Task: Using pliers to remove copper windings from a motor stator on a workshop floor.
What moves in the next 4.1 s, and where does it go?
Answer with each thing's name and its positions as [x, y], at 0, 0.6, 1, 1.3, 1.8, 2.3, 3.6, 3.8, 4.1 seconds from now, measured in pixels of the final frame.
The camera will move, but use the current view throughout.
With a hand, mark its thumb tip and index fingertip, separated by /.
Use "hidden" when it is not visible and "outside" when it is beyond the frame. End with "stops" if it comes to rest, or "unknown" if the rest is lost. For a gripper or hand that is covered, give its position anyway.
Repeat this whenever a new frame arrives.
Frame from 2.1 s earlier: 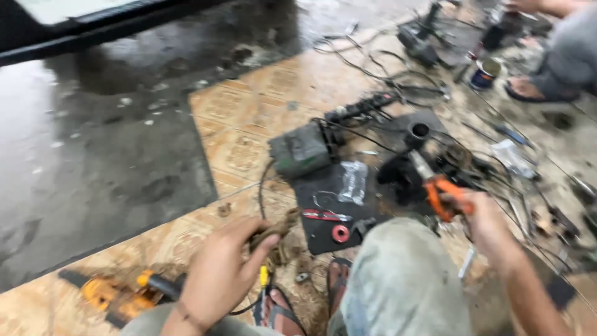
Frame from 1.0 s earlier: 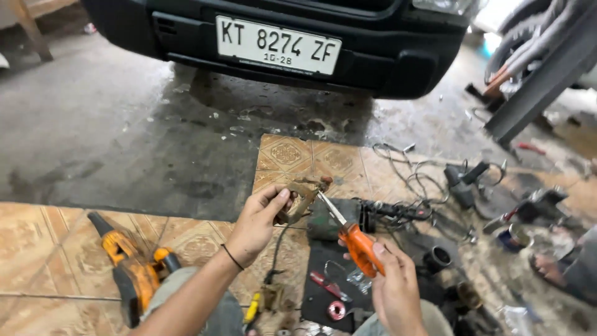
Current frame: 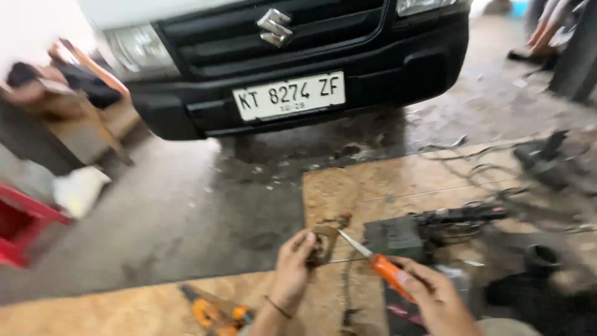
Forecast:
orange-handled needle-nose pliers: [381, 265] [394, 243] [354, 272] [348, 275] [357, 296] [360, 296] [357, 285] [350, 284] [358, 290]
rusty brown metal part: [326, 239] [340, 225] [303, 238] [309, 241] [329, 259] [332, 263] [338, 252] [325, 253] [306, 235]
left hand: [310, 238]/[320, 236] [323, 224]/[333, 224] [285, 229]/[295, 239] [294, 231]/[302, 239] [319, 244]/[322, 253] [328, 250]/[333, 254] [336, 243]/[341, 245] [318, 239]/[327, 251] [291, 227]/[299, 234]
right hand: [408, 281]/[394, 266] [425, 257]/[409, 250] [380, 289]/[376, 305] [364, 297]/[359, 305] [353, 317]/[345, 280] [359, 313]/[348, 280] [350, 291]/[348, 272] [344, 298]/[340, 276] [356, 312]/[337, 284]

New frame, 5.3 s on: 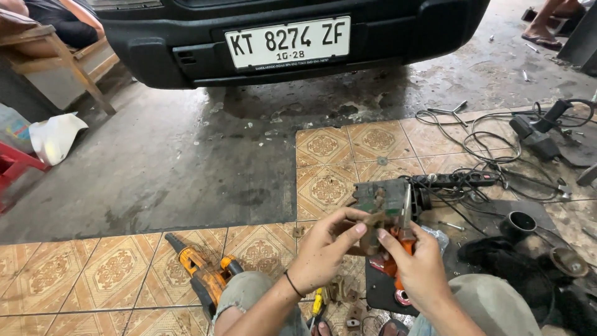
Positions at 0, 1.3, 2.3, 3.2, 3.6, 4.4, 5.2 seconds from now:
orange-handled needle-nose pliers: [404, 235] [381, 259] [377, 260] [384, 252] [381, 253] [371, 256] [393, 244]
rusty brown metal part: [374, 227] [344, 203] [356, 203] [356, 209] [351, 211] [351, 200] [293, 187]
left hand: [362, 228]/[370, 221] [341, 224]/[332, 192] [348, 232]/[342, 200] [351, 232]/[348, 196] [348, 234]/[345, 199] [344, 211]/[333, 218] [286, 189]/[285, 199]
right hand: [384, 236]/[382, 233] [387, 277]/[354, 245] [386, 262]/[369, 243] [378, 266]/[369, 266] [376, 268]/[369, 269] [367, 268]/[363, 269] [389, 257]/[375, 248]

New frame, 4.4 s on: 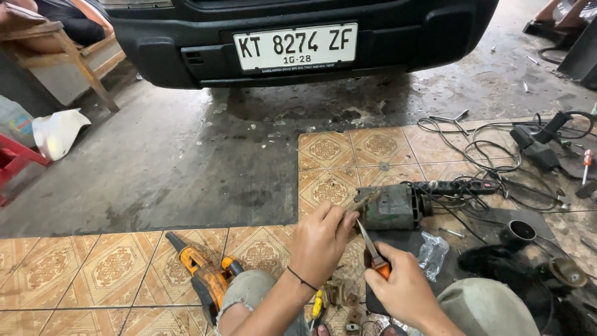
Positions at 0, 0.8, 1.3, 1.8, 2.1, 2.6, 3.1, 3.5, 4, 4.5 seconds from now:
orange-handled needle-nose pliers: [377, 260] [398, 249] [376, 275] [377, 275] [376, 274] [371, 263] [368, 254] [395, 258] [376, 277] [379, 279]
rusty brown metal part: [360, 204] [301, 190] [346, 218] [357, 216] [360, 217] [355, 213] [352, 205] [301, 193] [349, 219] [349, 223]
left hand: [353, 214]/[342, 221] [295, 191]/[292, 202] [337, 219]/[332, 226] [351, 223]/[341, 228] [350, 223]/[345, 228] [346, 217]/[338, 229] [343, 207]/[332, 217] [292, 190]/[299, 204] [340, 218]/[329, 229] [338, 220]/[336, 234]
right hand: [373, 273]/[368, 273] [395, 263]/[380, 254] [383, 288]/[353, 279] [384, 273]/[363, 272] [363, 275]/[369, 290] [364, 270]/[366, 277] [361, 261]/[361, 269] [386, 265]/[378, 266] [370, 278]/[347, 271] [382, 284]/[366, 284]

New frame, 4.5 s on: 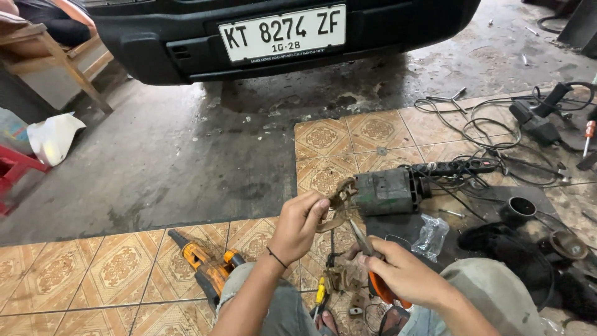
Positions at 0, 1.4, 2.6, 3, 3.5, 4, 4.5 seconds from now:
orange-handled needle-nose pliers: [370, 258] [371, 270] [370, 256] [371, 258] [366, 260] [339, 272] [365, 307]
rusty brown metal part: [337, 203] [326, 197] [336, 209] [337, 213] [335, 210] [311, 191] [291, 194]
left hand: [325, 201]/[324, 215] [312, 192]/[313, 218] [326, 203]/[321, 230] [327, 204]/[312, 235] [327, 202]/[314, 231] [304, 186]/[308, 208] [294, 191]/[285, 215]
right hand: [373, 261]/[358, 263] [364, 272]/[382, 279] [359, 254]/[383, 273] [361, 257]/[381, 274] [354, 261]/[367, 275] [334, 283]/[345, 288] [371, 322]/[370, 305]

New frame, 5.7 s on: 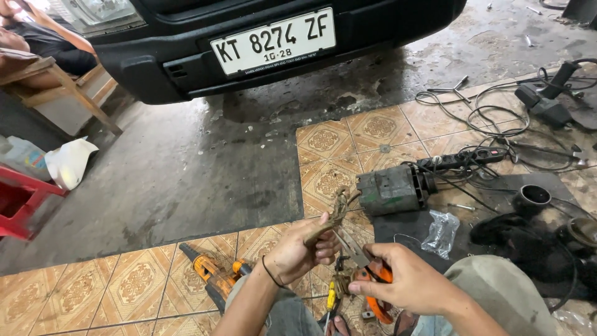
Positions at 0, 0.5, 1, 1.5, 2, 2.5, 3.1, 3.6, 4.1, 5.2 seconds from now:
orange-handled needle-nose pliers: [367, 267] [367, 266] [367, 264] [359, 263] [360, 262] [352, 264] [367, 262] [367, 275] [355, 242] [333, 247]
rusty brown metal part: [331, 216] [332, 216] [333, 228] [331, 204] [328, 212] [313, 201] [299, 199] [310, 205] [299, 209] [286, 219]
left hand: [326, 212]/[320, 238] [327, 212]/[323, 238] [322, 212]/[356, 225] [326, 213]/[335, 229] [311, 206]/[327, 227] [319, 201]/[323, 207] [303, 200]/[306, 201] [312, 206]/[312, 212] [292, 212]/[303, 216] [284, 225]/[293, 238]
right hand: [353, 288]/[373, 283] [348, 280]/[358, 254] [353, 277]/[358, 281] [345, 276]/[358, 283] [347, 276]/[356, 279] [340, 280]/[349, 284] [352, 272]/[356, 270] [364, 290]/[368, 290] [355, 250]/[364, 251] [334, 265]/[342, 270]

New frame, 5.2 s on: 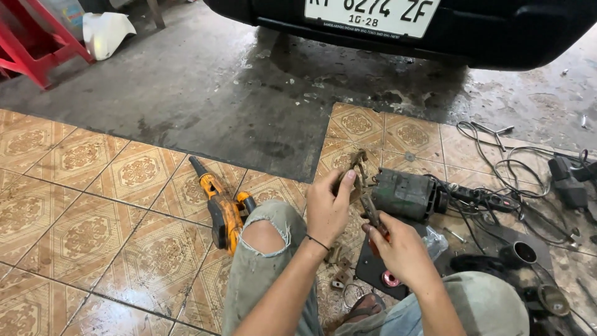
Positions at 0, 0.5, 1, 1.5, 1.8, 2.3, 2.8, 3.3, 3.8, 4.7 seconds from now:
orange-handled needle-nose pliers: [372, 215] [376, 228] [378, 233] [372, 253] [372, 254] [368, 255] [369, 248] [372, 248] [374, 252] [368, 252]
rusty brown metal part: [353, 171] [361, 178] [362, 182] [347, 200] [340, 201] [331, 199] [331, 196] [339, 198] [344, 199] [326, 197]
left hand: [351, 174]/[349, 190] [359, 180]/[355, 180] [361, 181]/[361, 188] [352, 205]/[346, 201] [341, 202]/[338, 202] [333, 198]/[333, 190] [335, 197]/[332, 198] [342, 202]/[334, 194] [347, 204]/[340, 200] [330, 197]/[330, 198]
right hand: [368, 230]/[371, 237] [367, 233]/[368, 244] [374, 244]/[368, 244] [368, 271]/[360, 241] [363, 268]/[361, 250] [359, 267]/[358, 232] [362, 266]/[362, 237] [364, 261]/[365, 240] [367, 264]/[363, 244] [358, 258]/[356, 249]

